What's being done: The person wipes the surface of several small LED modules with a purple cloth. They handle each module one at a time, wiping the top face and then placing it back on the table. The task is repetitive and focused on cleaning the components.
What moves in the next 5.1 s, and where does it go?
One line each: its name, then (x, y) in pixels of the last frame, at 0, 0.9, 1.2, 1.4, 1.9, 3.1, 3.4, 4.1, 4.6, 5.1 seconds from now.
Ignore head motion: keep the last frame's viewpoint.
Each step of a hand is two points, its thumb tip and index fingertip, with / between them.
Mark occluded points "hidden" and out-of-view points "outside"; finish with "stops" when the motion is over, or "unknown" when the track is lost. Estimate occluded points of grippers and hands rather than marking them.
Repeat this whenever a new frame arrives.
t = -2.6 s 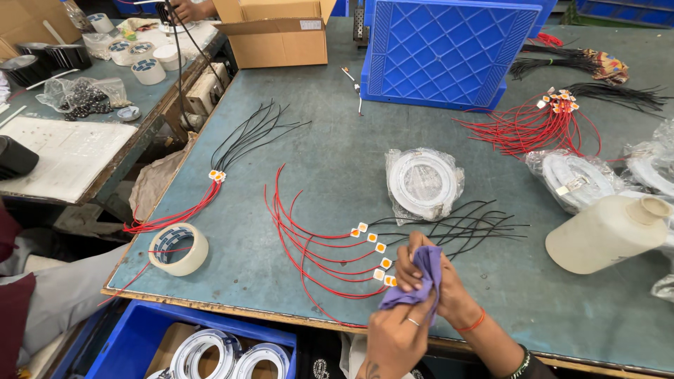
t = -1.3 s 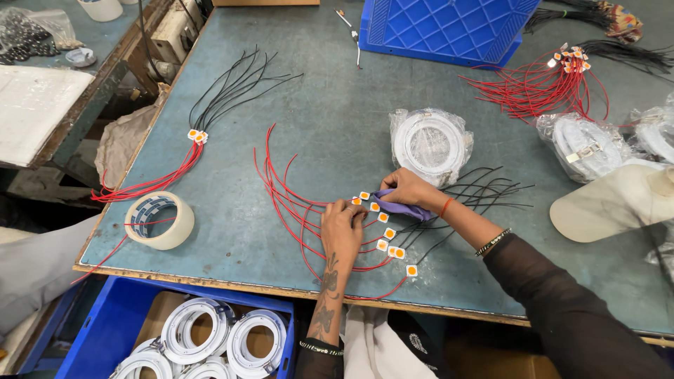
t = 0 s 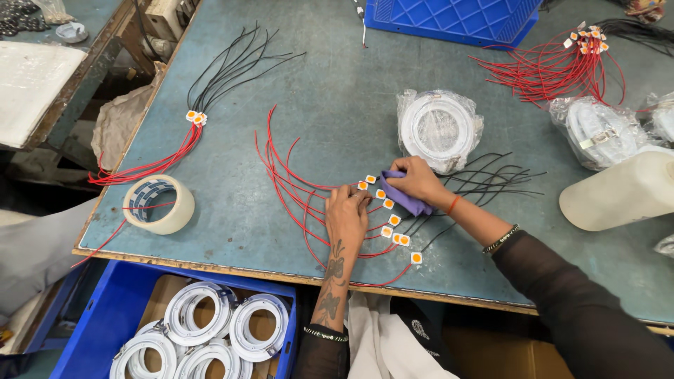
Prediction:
LED module with red and black wires: (371, 179) (371, 179) (371, 179) (371, 179) (371, 179) (371, 179) (371, 179) (371, 179) (372, 190) (368, 195)
left hand: (368, 199)/(368, 195) (368, 199)/(368, 195) (369, 198)/(369, 194) (369, 197)/(369, 193) (369, 197)/(369, 192) (366, 197)/(367, 192) (363, 198)/(364, 192) (347, 199)/(343, 188) (343, 202)/(343, 198) (353, 207)/(352, 201)
right hand: (387, 180)/(394, 181) (392, 193)/(399, 190) (392, 184)/(392, 183) (392, 176)/(390, 178) (388, 183)/(394, 185) (385, 193)/(393, 190) (378, 186)/(386, 184) (387, 171)/(387, 172) (382, 175)/(386, 175) (384, 177)/(386, 176)

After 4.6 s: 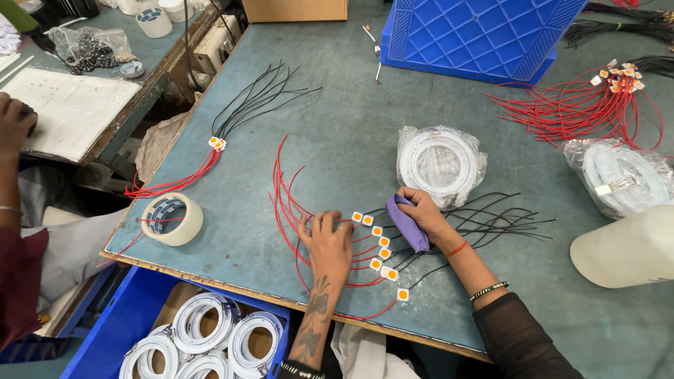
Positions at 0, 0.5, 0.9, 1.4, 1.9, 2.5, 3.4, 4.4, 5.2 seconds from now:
left hand: (349, 229)/(350, 225) (359, 234)/(359, 228) (363, 237)/(365, 227) (372, 236)/(373, 224) (374, 230)/(366, 213) (370, 232)/(370, 223) (369, 228)/(369, 223) stops
right hand: (393, 205)/(397, 205) (395, 206)/(397, 206) (387, 215)/(389, 212) stops

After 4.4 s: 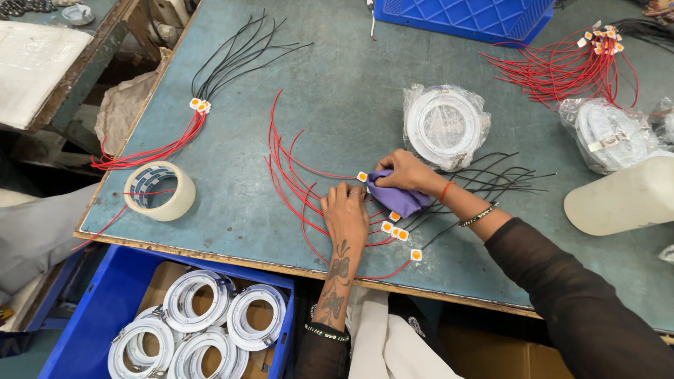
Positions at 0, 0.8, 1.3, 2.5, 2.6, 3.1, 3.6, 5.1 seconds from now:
right hand: (378, 184)/(379, 179) (377, 186)/(378, 179) (377, 172)/(375, 171) (372, 190)/(377, 183) (373, 190)/(378, 183) (375, 191)/(381, 187) (373, 190)/(379, 185) (370, 170)/(371, 170)

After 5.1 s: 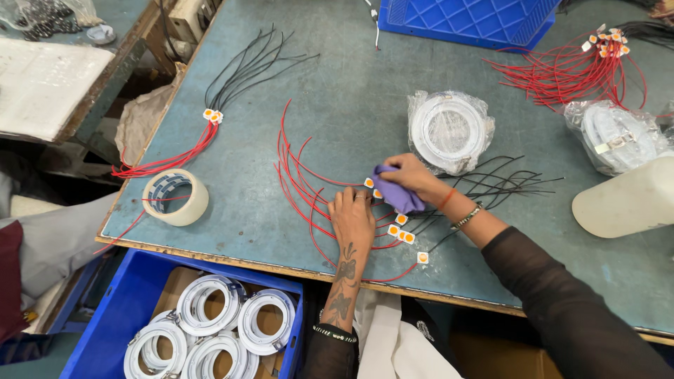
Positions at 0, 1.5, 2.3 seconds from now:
right hand: (377, 175)/(379, 176) (369, 186)/(373, 183) (370, 183)/(374, 180)

